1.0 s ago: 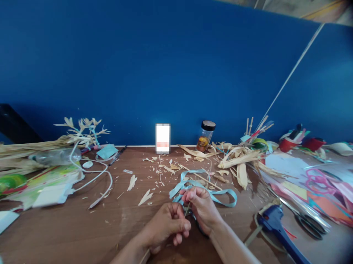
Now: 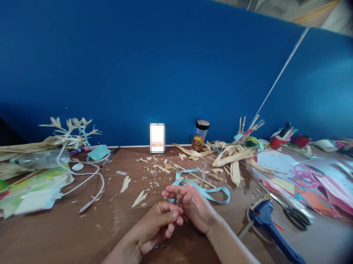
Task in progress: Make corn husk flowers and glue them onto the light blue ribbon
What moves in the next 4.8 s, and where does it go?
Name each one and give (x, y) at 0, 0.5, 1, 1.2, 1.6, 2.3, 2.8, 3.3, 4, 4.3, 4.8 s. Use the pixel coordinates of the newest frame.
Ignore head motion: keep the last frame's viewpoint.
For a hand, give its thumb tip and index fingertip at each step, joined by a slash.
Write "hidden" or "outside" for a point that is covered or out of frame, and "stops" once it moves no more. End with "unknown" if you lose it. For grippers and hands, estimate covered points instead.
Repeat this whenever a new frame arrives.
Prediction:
thin corn husk strip: (178, 200) (180, 208) (181, 210) (180, 210) (181, 204) (182, 200) (181, 197) (183, 203) (176, 196) (176, 194) (175, 193)
light blue ribbon: (189, 182) (189, 182) (189, 182) (189, 182) (189, 182) (189, 182) (180, 185) (180, 185) (181, 182) stops
left hand: (181, 212)/(180, 215) (183, 216)/(186, 223) (186, 224)/(178, 226) (185, 228)/(177, 227) (182, 209)/(173, 215) (178, 206)/(174, 214) (173, 196)/(179, 196) (182, 208)/(179, 212) (175, 200)/(174, 206) (173, 198)/(174, 200) (172, 196)/(174, 193)
right hand: (189, 182)/(170, 190) (181, 196)/(178, 201) (180, 198)/(185, 203) (182, 198)/(186, 204) (186, 189)/(190, 197) (187, 185)/(193, 193) (183, 188)/(190, 196) (184, 188)/(190, 197) (181, 194)/(171, 189) (181, 191)/(176, 191) (179, 194)/(176, 195)

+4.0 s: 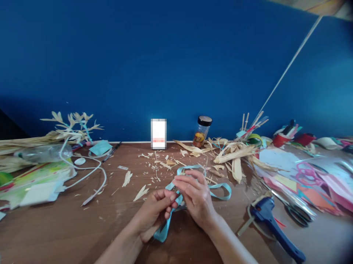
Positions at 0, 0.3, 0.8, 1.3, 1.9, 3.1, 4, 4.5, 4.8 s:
thin corn husk strip: (177, 191) (177, 189) (176, 188) (172, 187) (180, 193) (183, 201) (176, 187) stops
left hand: (177, 195)/(175, 200) (175, 193)/(175, 195) (174, 191)/(176, 188) (170, 189)/(171, 189) (179, 200)/(181, 201) (185, 211)/(177, 212) (168, 187)/(164, 188) (166, 185)/(159, 174) (166, 188)/(163, 179)
right hand: (183, 189)/(172, 184) (183, 186)/(178, 186) (180, 189)/(177, 190) (192, 178)/(193, 173) (184, 184)/(178, 185) (187, 185)/(193, 192) (185, 185)/(191, 189) (183, 185)/(189, 189) (184, 183)/(188, 187)

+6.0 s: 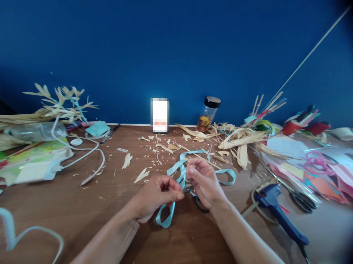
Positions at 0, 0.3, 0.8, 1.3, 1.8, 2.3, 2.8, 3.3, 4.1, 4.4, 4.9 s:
thin corn husk strip: (185, 184) (186, 183) (185, 182) (176, 176) stops
left hand: (184, 196)/(181, 192) (183, 195)/(181, 197) (179, 188)/(172, 189) (171, 176)/(169, 176) (176, 177)/(174, 177) (175, 180)/(180, 180) (173, 181)/(179, 178) (175, 177)/(176, 178) (175, 175)/(173, 170) (175, 175)/(174, 171) (175, 175)/(176, 175)
right hand: (190, 170)/(192, 166) (192, 169)/(195, 173) (193, 167)/(198, 170) (182, 178)/(184, 175) (178, 175)/(179, 178) (181, 172)/(177, 174) (177, 177)/(176, 173) (180, 171)/(180, 175) (181, 173)/(179, 176) stops

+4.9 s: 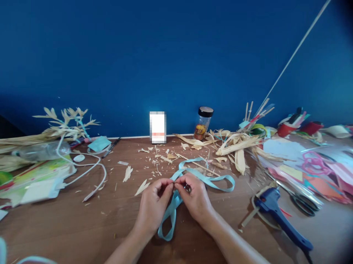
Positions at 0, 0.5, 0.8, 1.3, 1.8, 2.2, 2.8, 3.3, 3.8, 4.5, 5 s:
left hand: (173, 185)/(174, 185) (173, 185)/(174, 183) (174, 185)/(174, 185) (171, 183)/(170, 179) (171, 184)/(169, 175) (172, 184)/(170, 177) (171, 185)/(173, 184) (171, 185)/(173, 182) (169, 182)/(169, 180) (172, 185)/(171, 181) (169, 182)/(168, 185)

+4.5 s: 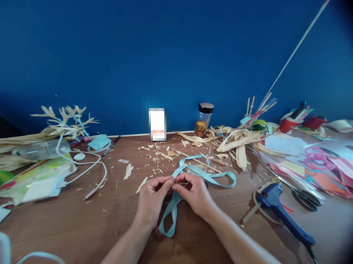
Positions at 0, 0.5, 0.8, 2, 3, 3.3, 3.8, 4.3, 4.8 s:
left hand: (173, 182)/(172, 178) (169, 179)/(169, 182) (169, 179)/(169, 182) (171, 181)/(171, 187) (158, 173)/(162, 169) (175, 182)/(180, 177) (173, 182)/(178, 178) (174, 182)/(177, 179) (175, 182)/(177, 182)
right hand: (175, 186)/(174, 184) (175, 185)/(175, 187) (176, 185)/(175, 187) (176, 185)/(175, 185) (180, 180)/(177, 181) (179, 181)/(175, 182) (181, 179)/(179, 182) stops

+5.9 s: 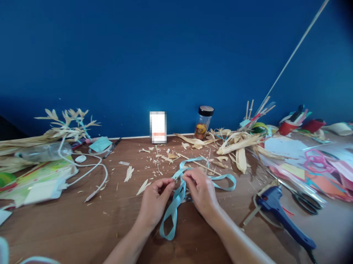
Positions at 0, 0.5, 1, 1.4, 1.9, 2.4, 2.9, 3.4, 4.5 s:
thin corn husk strip: (179, 180) (176, 183) stops
right hand: (187, 176)/(185, 181) (180, 183)/(176, 178) (181, 185)/(177, 185) (182, 184)/(179, 185) (182, 181)/(180, 184) (180, 183)/(178, 184) (179, 186)/(176, 189) (178, 186)/(173, 190) (176, 187)/(179, 196)

